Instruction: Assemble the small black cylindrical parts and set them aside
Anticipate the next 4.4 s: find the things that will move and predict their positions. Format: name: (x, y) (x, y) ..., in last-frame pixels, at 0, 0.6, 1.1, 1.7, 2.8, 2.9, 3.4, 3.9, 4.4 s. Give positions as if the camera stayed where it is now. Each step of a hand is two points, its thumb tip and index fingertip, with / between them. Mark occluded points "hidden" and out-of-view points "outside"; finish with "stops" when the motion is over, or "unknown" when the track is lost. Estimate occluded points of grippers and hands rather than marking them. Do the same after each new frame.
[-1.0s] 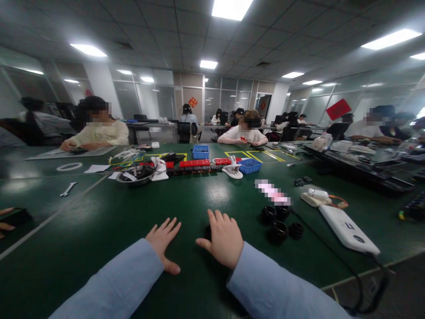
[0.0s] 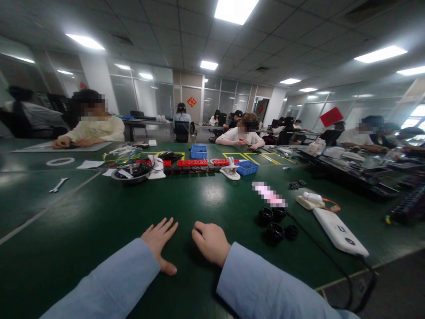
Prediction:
small black ring part: (200, 231) (206, 222) (305, 218) (292, 228) (293, 229) (292, 227) (294, 229) (293, 227) (291, 225)
right hand: (194, 229)/(194, 237) (206, 228)/(208, 222) (301, 218)/(304, 208) (288, 227)/(289, 217) (287, 229)/(287, 219) (286, 228)/(288, 217) (287, 228)/(289, 220) (286, 227)/(288, 218) (300, 223)/(309, 210)

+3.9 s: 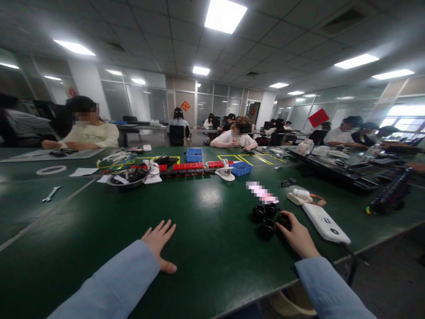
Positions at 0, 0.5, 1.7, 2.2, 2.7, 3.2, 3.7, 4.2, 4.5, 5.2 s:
black cylindrical threaded part: (258, 213) (258, 213) (253, 212) (227, 217) (198, 222) (163, 229) (170, 232) (173, 239) (174, 243) (178, 253)
left hand: (174, 270)/(175, 224) (174, 272)/(175, 224) (173, 271)/(174, 225) (172, 268)/(174, 225) (172, 267)/(175, 224) (167, 238)/(169, 216) (175, 239)/(179, 229) unknown
right hand: (278, 222)/(280, 214) (289, 216)/(297, 204) (252, 213)/(257, 211) (241, 208)/(244, 203) (189, 214)/(193, 209) (164, 224)/(168, 220) (166, 237)/(172, 234) unknown

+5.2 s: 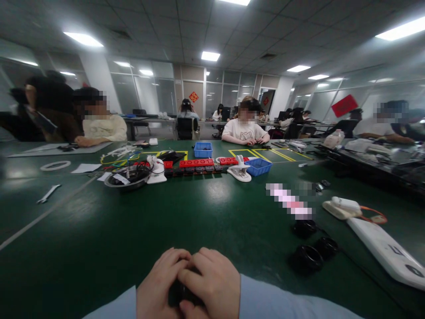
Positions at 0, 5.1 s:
black cylindrical threaded part: (182, 291) (184, 277)
right hand: (178, 306)/(183, 282) (172, 280)/(187, 263)

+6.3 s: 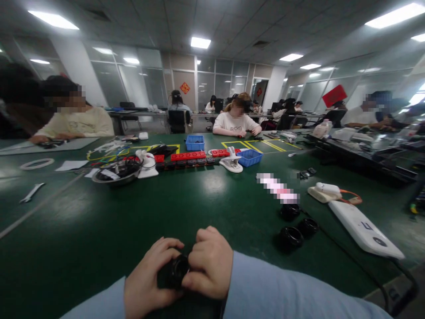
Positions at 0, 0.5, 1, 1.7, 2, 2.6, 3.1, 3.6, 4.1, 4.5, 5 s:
black cylindrical threaded part: (177, 270) (179, 271) (183, 269) (167, 277) (178, 272) (181, 273) (181, 272) (171, 279) (179, 270) (182, 273) (183, 269)
left hand: (177, 289)/(183, 265) (181, 294)/(184, 261) (183, 293)/(185, 263) (178, 281)/(188, 258) (178, 286)/(186, 264) (182, 292)/(186, 260) (181, 288)/(186, 260) (176, 284)/(187, 258) (177, 283)/(185, 262) (179, 290)/(186, 260) (183, 286)/(184, 256)
right hand: (172, 287)/(196, 271) (175, 260)/(183, 240) (166, 295)/(180, 261) outside/(174, 309) outside/(187, 305) (175, 257)/(187, 231) (166, 295)/(180, 260) (160, 305)/(164, 275) outside/(183, 297) (178, 257)/(191, 256) (158, 305)/(174, 245)

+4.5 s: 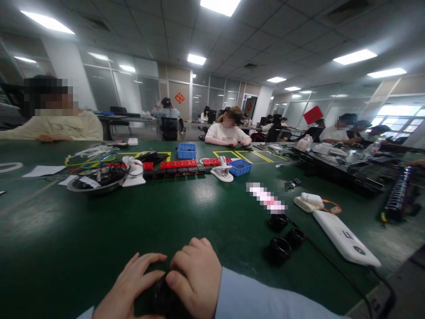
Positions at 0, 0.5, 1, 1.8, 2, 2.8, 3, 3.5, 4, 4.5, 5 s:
black cylindrical threaded part: (164, 296) (165, 291) (160, 295) (162, 287) (163, 285) (165, 289) (165, 289) (163, 294) (163, 289) (164, 284) (164, 291)
left hand: (159, 317)/(169, 280) (164, 313)/(168, 275) (157, 307)/(171, 274) (157, 307)/(172, 275) (157, 307)/(171, 277) (159, 311)/(171, 273) (155, 309)/(170, 271) (156, 308)/(171, 276) (156, 303)/(175, 277) (162, 305)/(171, 275) (164, 316)/(172, 276)
right hand: (160, 277)/(175, 275) outside/(157, 262) (145, 318)/(154, 283) outside (156, 302)/(180, 301) outside/(161, 274) (137, 317)/(163, 278) (148, 312)/(159, 282) outside outside/(174, 299) (158, 277)/(179, 265)

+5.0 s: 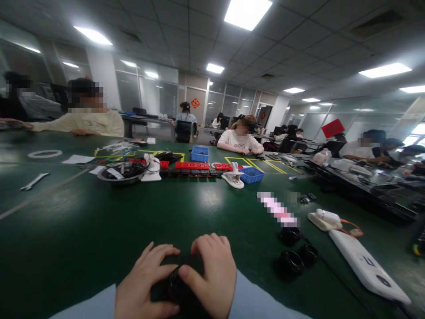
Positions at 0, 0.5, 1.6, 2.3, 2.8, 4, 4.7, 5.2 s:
black cylindrical threaded part: (177, 283) (181, 283) (159, 292) (175, 283) (183, 277) (179, 279) stops
left hand: (174, 307)/(183, 271) (171, 303)/(183, 276) (164, 290)/(186, 270) (168, 297)/(179, 269) (173, 303)/(183, 274) (166, 291)/(183, 275) (175, 296)/(182, 269) (171, 296)/(180, 269)
right hand: (175, 266)/(193, 260) (170, 296)/(179, 275) (151, 306)/(163, 310) (181, 263)/(193, 273) (167, 293)/(182, 264) (160, 318)/outside (182, 258)/(188, 245) (166, 296)/(182, 264)

